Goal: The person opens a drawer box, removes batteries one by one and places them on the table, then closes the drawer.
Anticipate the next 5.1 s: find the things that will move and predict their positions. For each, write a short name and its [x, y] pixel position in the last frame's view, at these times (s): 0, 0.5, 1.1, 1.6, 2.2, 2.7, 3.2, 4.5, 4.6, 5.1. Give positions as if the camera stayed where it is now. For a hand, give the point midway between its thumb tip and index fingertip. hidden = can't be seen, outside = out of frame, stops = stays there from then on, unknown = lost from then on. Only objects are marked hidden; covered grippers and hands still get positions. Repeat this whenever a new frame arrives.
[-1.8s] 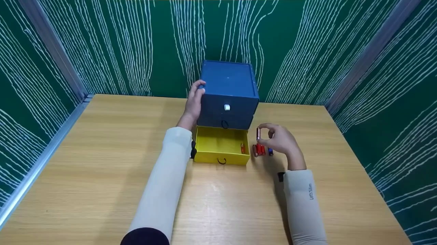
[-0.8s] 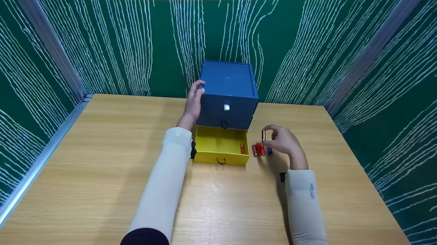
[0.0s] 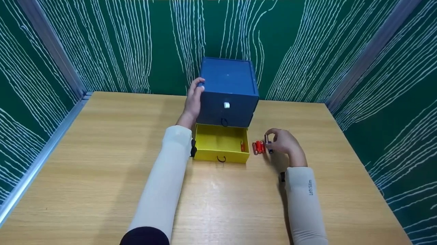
right hand: [274, 139] [274, 142] [274, 144] [274, 145] [274, 145] [273, 139] [262, 138] [249, 144] stops

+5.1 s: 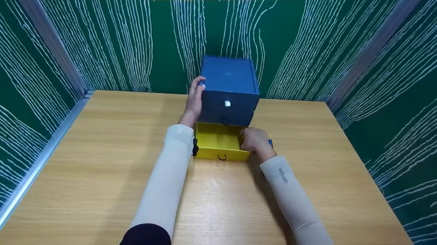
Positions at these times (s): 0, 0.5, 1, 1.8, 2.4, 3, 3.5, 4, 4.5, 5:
small orange battery: hidden hidden hidden [240, 141] [242, 137] [247, 134] [256, 133] [265, 135] [272, 140] [276, 144]
right hand: [251, 142] [252, 143] [252, 142] [248, 141] [250, 138] [254, 134] [263, 132] [272, 134] [278, 139] [283, 143]

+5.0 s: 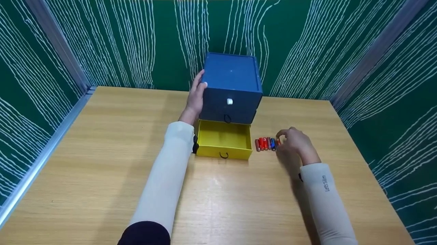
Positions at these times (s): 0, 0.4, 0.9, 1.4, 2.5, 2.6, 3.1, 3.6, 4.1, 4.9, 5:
right hand: [286, 142] [286, 143] [285, 143] [285, 144] [282, 138] [282, 138] [277, 138] [271, 138] [267, 139] [261, 139] [261, 139]

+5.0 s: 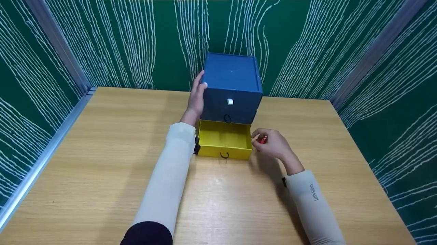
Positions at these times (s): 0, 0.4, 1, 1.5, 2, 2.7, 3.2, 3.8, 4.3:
right hand: [261, 139] [257, 140] [254, 141] [252, 141] [250, 143] [247, 147] [244, 149] [242, 151] [239, 154]

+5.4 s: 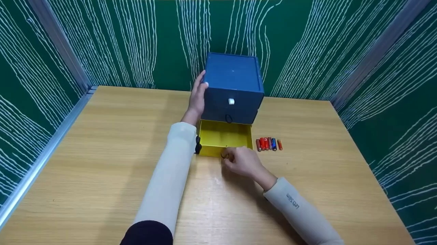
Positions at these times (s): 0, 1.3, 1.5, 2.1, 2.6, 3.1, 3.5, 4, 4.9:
right hand: [232, 158] [232, 156] [232, 156] [232, 154] [232, 153] [232, 152] [232, 150] [232, 149] [232, 145]

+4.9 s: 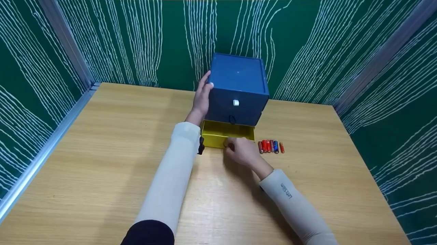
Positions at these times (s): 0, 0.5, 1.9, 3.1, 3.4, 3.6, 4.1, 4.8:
right hand: [235, 146] [234, 144] [235, 140] [236, 136] stops

